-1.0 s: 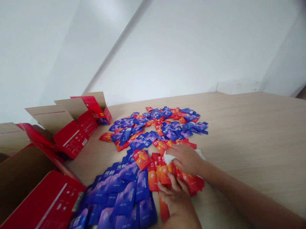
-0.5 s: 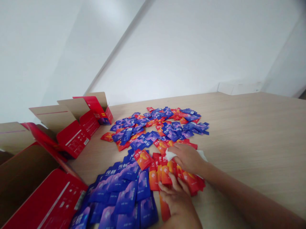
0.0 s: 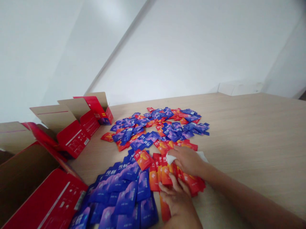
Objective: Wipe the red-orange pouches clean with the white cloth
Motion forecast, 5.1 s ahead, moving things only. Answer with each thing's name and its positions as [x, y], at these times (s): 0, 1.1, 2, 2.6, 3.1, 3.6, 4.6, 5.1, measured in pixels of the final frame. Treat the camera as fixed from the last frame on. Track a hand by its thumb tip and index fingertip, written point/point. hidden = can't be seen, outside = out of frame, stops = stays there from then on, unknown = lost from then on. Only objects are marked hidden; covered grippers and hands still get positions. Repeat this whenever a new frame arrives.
left hand: [178, 195]/[180, 180] [179, 193]/[181, 179] [175, 196]/[179, 178] [180, 194]/[181, 177] [180, 189]/[180, 174] unknown

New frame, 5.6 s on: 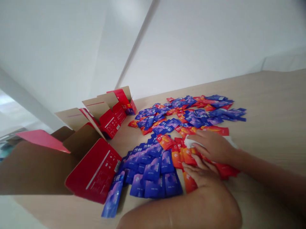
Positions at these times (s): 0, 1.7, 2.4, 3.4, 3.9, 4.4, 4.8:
left hand: [206, 176]/[206, 161] [200, 171]/[203, 159] unknown

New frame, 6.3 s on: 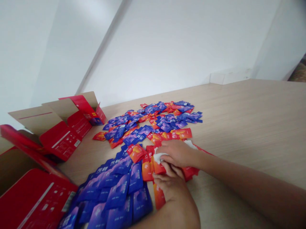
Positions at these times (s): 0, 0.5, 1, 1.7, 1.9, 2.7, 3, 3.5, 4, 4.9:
white cloth: [159, 156] [158, 158] [159, 156] [162, 146] [162, 155] [163, 145] [161, 154] [164, 151] [166, 149] [159, 155]
left hand: [169, 181]/[171, 166] [168, 181]/[171, 165] [169, 180]/[171, 167] [169, 179]/[171, 167] [169, 180]/[172, 168] [169, 180]/[171, 166] [169, 181]/[171, 165] [172, 182]/[172, 165] [174, 180]/[172, 166] [175, 180]/[173, 165]
right hand: [162, 158]/[159, 156] [162, 159]/[158, 155] [163, 156]/[159, 153] [165, 148]/[161, 145] [166, 155]/[163, 152] [166, 148]/[163, 144] [165, 155]/[164, 152] [167, 153]/[166, 151] [169, 151]/[168, 149] [164, 156]/[160, 154]

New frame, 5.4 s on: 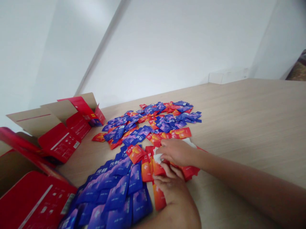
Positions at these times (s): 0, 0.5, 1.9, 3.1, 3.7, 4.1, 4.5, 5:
white cloth: [158, 157] [158, 158] [160, 154] [158, 151] [157, 155] [159, 149] [160, 152] [160, 154]
right hand: [163, 157]/[160, 155] [162, 158]/[160, 156] [164, 154]/[160, 152] [163, 152]/[158, 149] [162, 156]/[157, 152] [163, 151]/[159, 147] [164, 154]/[160, 151] [163, 156]/[160, 153]

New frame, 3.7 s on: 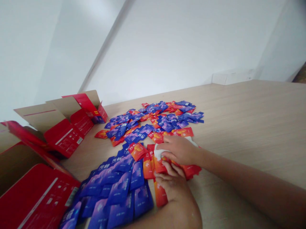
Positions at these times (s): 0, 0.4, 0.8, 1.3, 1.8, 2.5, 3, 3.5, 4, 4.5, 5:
left hand: [172, 180]/[173, 163] [170, 180]/[172, 165] [171, 181]/[173, 164] [170, 180]/[171, 165] [172, 182]/[173, 164] [173, 181]/[173, 164] [175, 181]/[174, 164] [182, 178]/[175, 167] [170, 180]/[172, 164] [170, 180]/[173, 165] [170, 178]/[172, 166]

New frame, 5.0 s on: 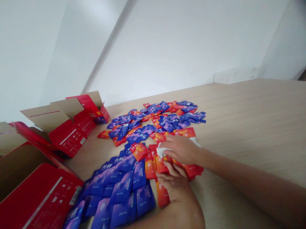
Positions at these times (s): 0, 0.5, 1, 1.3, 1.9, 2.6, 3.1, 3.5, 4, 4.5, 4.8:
white cloth: [162, 151] [163, 149] [164, 148] [161, 157] [162, 156] [166, 147] [165, 150] [161, 159] [161, 157] [164, 152] [162, 156]
right hand: [166, 152]/[162, 149] [167, 151]/[163, 148] [168, 149]/[164, 146] [165, 157]/[164, 156] [165, 155]/[163, 154] [168, 148]/[165, 146] [167, 150]/[164, 148] [164, 159]/[162, 158] [165, 157]/[162, 155] [167, 154]/[163, 152] [166, 156]/[164, 155]

